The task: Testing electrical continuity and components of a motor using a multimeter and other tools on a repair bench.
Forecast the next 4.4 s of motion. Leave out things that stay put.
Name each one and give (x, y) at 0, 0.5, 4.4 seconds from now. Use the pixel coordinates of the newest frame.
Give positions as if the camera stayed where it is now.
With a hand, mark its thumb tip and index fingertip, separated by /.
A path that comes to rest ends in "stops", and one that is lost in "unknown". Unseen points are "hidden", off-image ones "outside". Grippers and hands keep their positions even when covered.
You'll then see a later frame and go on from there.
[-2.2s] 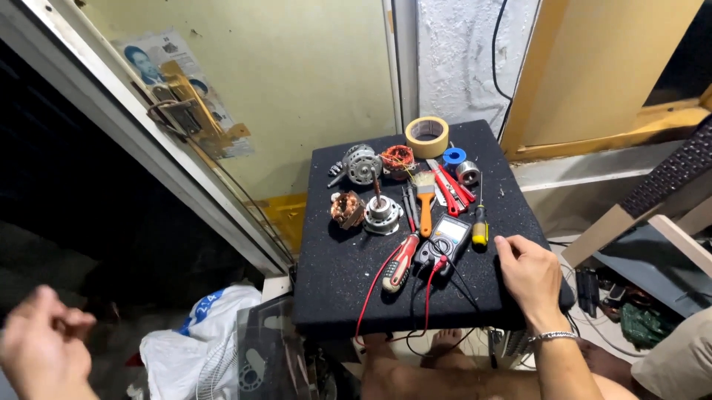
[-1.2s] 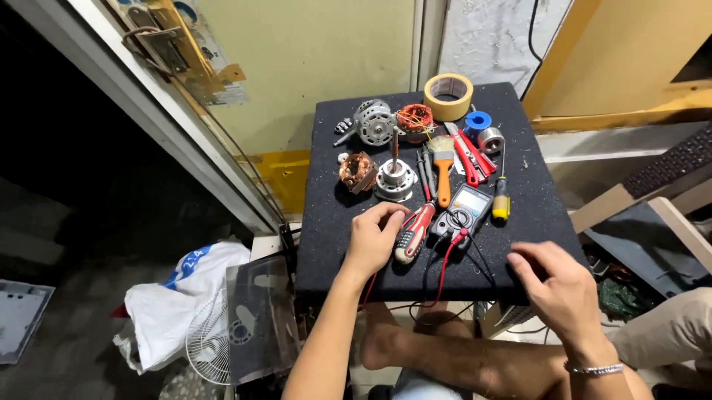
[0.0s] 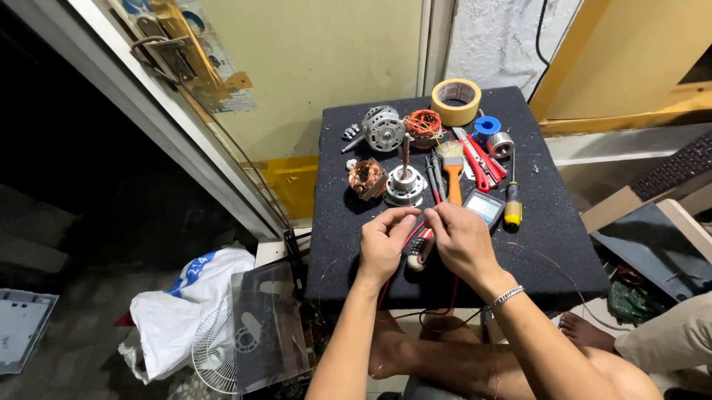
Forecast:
right hand: (429, 210)/(433, 224) (432, 224)/(430, 214) unknown

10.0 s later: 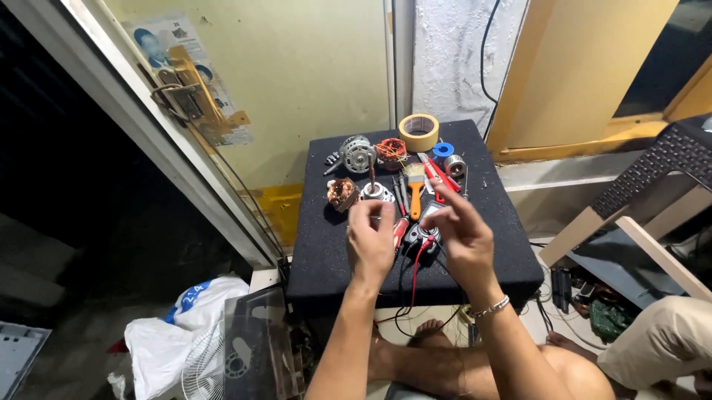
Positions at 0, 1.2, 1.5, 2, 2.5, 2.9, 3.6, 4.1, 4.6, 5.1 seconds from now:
thin copper wire: (409, 216) (461, 213) (455, 257) (479, 275) (427, 259) (429, 228) (420, 235) (410, 228) stops
left hand: (393, 206)/(386, 208) (392, 232)/(394, 246) (412, 226)/(409, 228) (410, 218)/(409, 227) (423, 215)/(426, 210) (424, 218)/(428, 208) (409, 228)/(419, 223) (405, 237)/(411, 231) (403, 242)/(406, 240) (405, 244)/(407, 240)
right hand: (440, 217)/(441, 186) (565, 176)/(581, 139) unknown

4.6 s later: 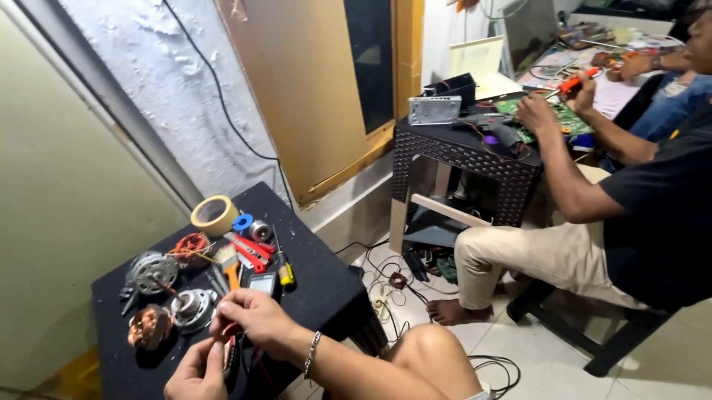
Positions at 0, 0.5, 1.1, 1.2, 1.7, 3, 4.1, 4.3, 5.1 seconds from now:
thin copper wire: (218, 328) (221, 327) (222, 327) (221, 327) (216, 336) (236, 329) (226, 336) (223, 341) (237, 337)
left hand: (220, 342)/(223, 337) (223, 343)/(225, 336) (207, 341)/(213, 329) (206, 342)/(213, 329) (206, 348)/(214, 337) (204, 346)/(207, 340) (229, 341)/(225, 335) (224, 343)/(227, 341) (235, 347)/(238, 334)
right hand: (219, 306)/(218, 316) (214, 309)/(217, 317) (231, 324)/(230, 323) (232, 323)/(229, 322) (226, 331)/(222, 331) (265, 306)/(257, 321) (224, 336)/(218, 337) (222, 338)/(217, 341) (227, 334)/(223, 330)

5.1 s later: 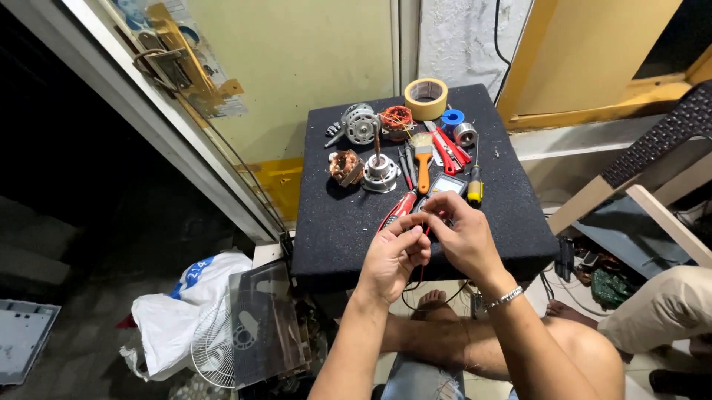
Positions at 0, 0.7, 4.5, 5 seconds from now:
thin copper wire: (427, 220) (423, 219) hidden (571, 257)
right hand: (424, 212)/(423, 207) (427, 211)/(423, 220) outside unknown

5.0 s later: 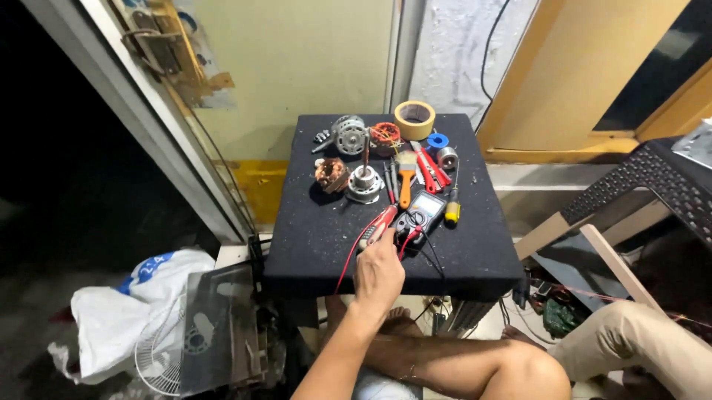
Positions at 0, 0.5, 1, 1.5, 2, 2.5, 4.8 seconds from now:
thin copper wire: (534, 282) (427, 249) (410, 257) (418, 270) (422, 275) (432, 278) hidden
left hand: (390, 248)/(394, 233) (402, 252)/(407, 242) (399, 265)/(409, 259) (411, 283)/(417, 277) (416, 276)/(423, 273) (392, 253)/(398, 252) unknown

